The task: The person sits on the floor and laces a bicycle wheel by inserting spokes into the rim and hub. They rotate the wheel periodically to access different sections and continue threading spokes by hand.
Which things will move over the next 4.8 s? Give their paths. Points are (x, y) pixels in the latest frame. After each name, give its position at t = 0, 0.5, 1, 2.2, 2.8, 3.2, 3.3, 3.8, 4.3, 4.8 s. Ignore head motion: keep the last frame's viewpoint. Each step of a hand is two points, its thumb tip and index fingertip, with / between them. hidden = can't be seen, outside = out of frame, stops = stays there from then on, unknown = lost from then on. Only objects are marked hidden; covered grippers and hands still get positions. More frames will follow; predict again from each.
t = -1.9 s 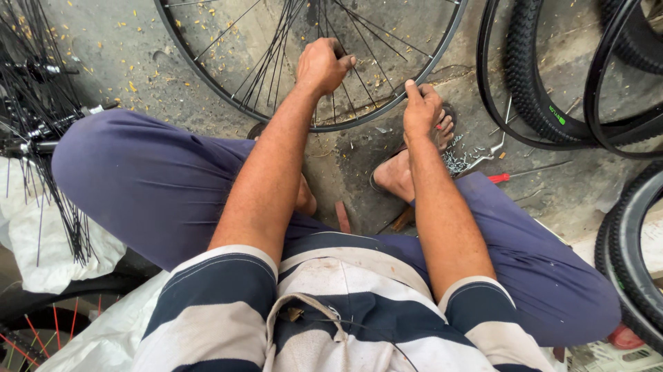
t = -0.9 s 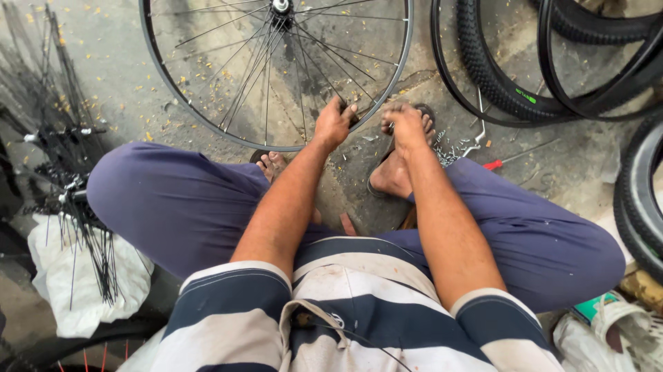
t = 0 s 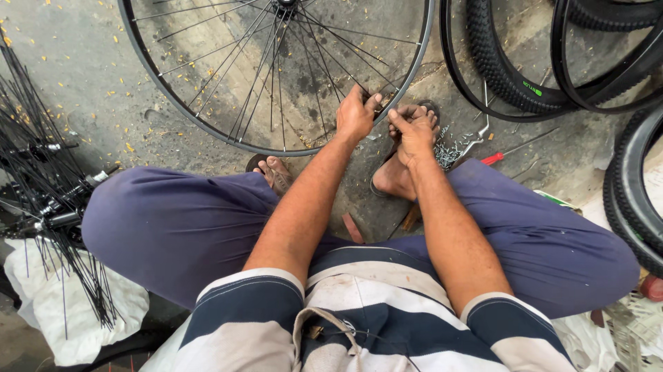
black spoked bicycle wheel: (282, 17) (283, 13) (282, 13) outside outside outside outside (285, 3) stops
handful of silver spoke nipples: (395, 132) hidden hidden hidden hidden hidden hidden hidden (393, 118) (389, 119)
left hand: (380, 94)/(369, 94) (379, 95)/(370, 96) (377, 96)/(368, 97) (378, 81)/(365, 81) (379, 89)/(360, 79) (377, 87)/(354, 75) (377, 89)/(354, 75) (376, 94)/(356, 83) (374, 108)/(371, 103) (374, 108)/(368, 104)
right hand: (389, 106)/(394, 103) (384, 112)/(388, 105) (384, 108)/(386, 99) (378, 101)/(381, 89) (373, 97)/(375, 84) (372, 97)/(375, 82) (374, 99)/(376, 84) (396, 81)/(388, 84) (400, 90)/(392, 99) (396, 93)/(389, 103)

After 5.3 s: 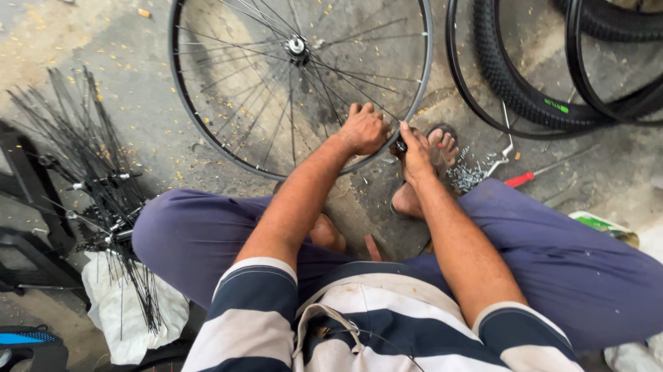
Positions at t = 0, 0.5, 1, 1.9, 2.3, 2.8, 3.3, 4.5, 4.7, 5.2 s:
black spoked bicycle wheel: (299, 56) (297, 57) (302, 57) (288, 132) (249, 120) (250, 94) (259, 97) (263, 95) (262, 95) (261, 90)
left hand: (385, 136)/(383, 132) (387, 136)/(382, 132) (352, 117)/(321, 108) (354, 198)/(343, 192) (357, 149)/(347, 145) (361, 130)/(356, 130) (363, 129)/(358, 126) (365, 126)/(360, 126) (365, 125)/(360, 126) (371, 128)/(361, 124)
right hand: (405, 121)/(399, 129) (407, 120)/(398, 130) (382, 126)/(388, 130) (374, 167)/(389, 161) (383, 146)/(380, 133) (392, 138)/(392, 137) (391, 135)/(389, 130) (372, 138)/(374, 131) stops

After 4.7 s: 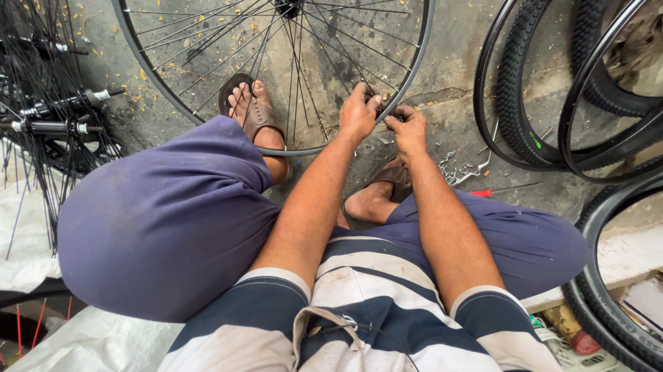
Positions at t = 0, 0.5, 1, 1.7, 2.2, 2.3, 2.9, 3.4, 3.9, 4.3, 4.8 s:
black spoked bicycle wheel: (282, 19) (281, 11) (286, 1) outside outside outside (282, 3) (282, 2) (285, 0) outside outside
left hand: (378, 97)/(372, 96) (382, 103)/(373, 94) (381, 99)/(366, 89) (382, 98)/(369, 85) (381, 98)/(365, 89) (382, 98)/(369, 85) (381, 102)/(368, 90) (381, 98)/(366, 90) (383, 98)/(367, 87) (328, 52)/(313, 43) (337, 65)/(342, 67)
right hand: (382, 114)/(384, 108) (382, 111)/(386, 107) (380, 108)/(385, 102) (380, 109)/(387, 102) (378, 109)/(385, 102) (379, 110)/(385, 101) (386, 111)/(391, 97) (407, 98)/(391, 97) (390, 103)/(380, 99) (385, 93)/(379, 103) (391, 92)/(394, 99)

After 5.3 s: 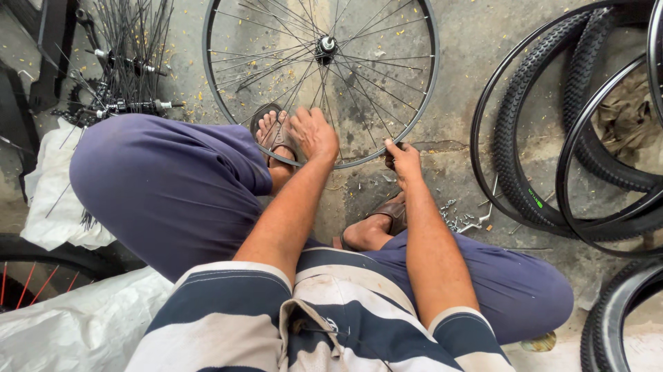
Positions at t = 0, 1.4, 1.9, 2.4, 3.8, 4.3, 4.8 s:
black spoked bicycle wheel: (323, 53) (322, 70) (325, 72) (325, 66) (329, 44) stops
left hand: (324, 120)/(320, 117) (384, 133)/(377, 131) (384, 135)/(378, 133) (383, 138)/(373, 134) (377, 139)/(376, 138) stops
right hand: (385, 136)/(387, 145) (387, 151)/(392, 146) (383, 149)/(392, 146) (382, 147)/(390, 143) (387, 141)/(389, 140) (384, 142)/(383, 141) (383, 145)/(382, 141)

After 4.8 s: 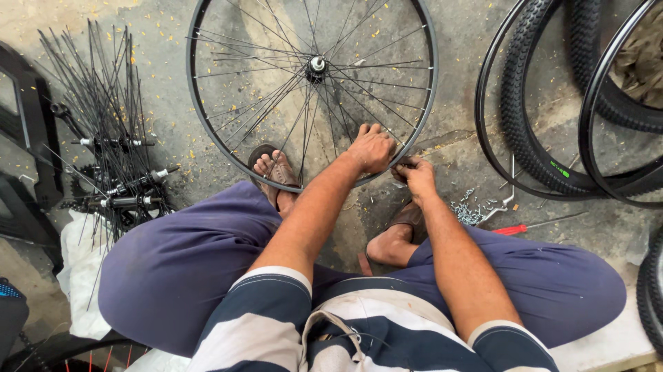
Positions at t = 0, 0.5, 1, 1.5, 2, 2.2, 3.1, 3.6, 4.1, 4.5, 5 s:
black spoked bicycle wheel: (314, 72) (311, 74) (312, 75) (313, 75) (323, 92) (324, 91) (330, 93) (330, 68) (326, 66) (325, 73) (326, 87)
left hand: (388, 155)/(387, 154) (389, 158)/(386, 156) (391, 161)/(388, 156) (394, 159)/(387, 156) (370, 136)/(354, 122) (379, 139)/(367, 131) (399, 162)/(390, 158) (407, 148)/(399, 145) (404, 145)/(398, 139) (403, 149)/(396, 144) (404, 151)/(398, 145)
right hand: (394, 161)/(392, 157) (392, 159)/(389, 157) (394, 158)/(390, 155) (394, 158)/(391, 156) (398, 160)/(395, 159) (399, 161)/(396, 160) (427, 147)/(430, 143) (408, 166)/(410, 160) (403, 156)/(405, 150) (405, 162)/(406, 155) (403, 162)/(405, 157)

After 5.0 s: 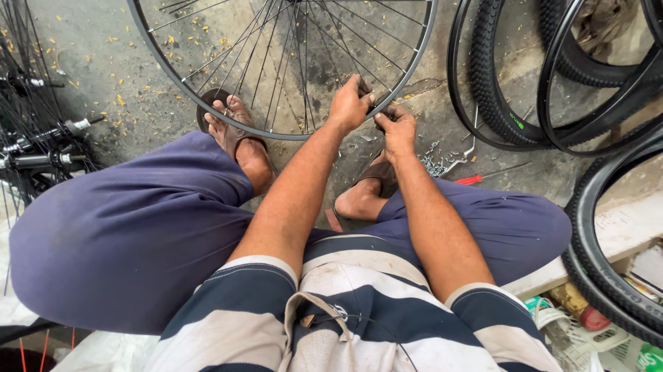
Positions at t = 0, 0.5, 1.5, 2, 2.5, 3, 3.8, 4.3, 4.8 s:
black spoked bicycle wheel: (287, 12) outside outside outside outside outside outside outside outside
left hand: (374, 95)/(367, 88) (376, 99)/(369, 87) (377, 91)/(362, 82) (375, 93)/(361, 86) (372, 86)/(373, 85) (373, 88)/(370, 88) (370, 91)/(366, 91) (321, 21)/(305, 8) (305, 24)/(303, 18)
right hand: (373, 107)/(376, 101) (374, 107)/(379, 97) (371, 104)/(377, 93) (376, 106)/(375, 94) (397, 81)/(387, 90) (392, 80)/(386, 91) (381, 85)/(380, 91) (398, 74)/(395, 81) (392, 77)/(390, 84)

